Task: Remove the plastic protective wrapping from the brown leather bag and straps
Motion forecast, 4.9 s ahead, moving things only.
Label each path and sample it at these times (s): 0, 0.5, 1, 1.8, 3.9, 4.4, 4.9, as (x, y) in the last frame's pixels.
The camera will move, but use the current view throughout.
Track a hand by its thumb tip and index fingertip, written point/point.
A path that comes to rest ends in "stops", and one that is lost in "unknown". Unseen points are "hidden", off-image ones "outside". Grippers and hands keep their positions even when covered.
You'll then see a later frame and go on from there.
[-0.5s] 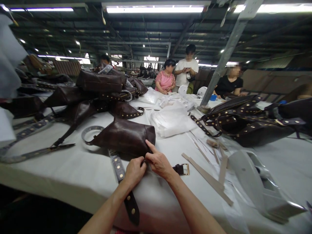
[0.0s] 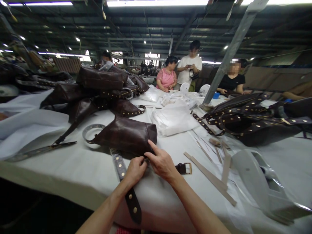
right hand: (152, 159)/(146, 157) (147, 162)/(146, 166) (147, 159)/(148, 165) (148, 160)/(149, 166) (305, 182)/(293, 186) (281, 180)/(287, 181) (302, 229)/outside

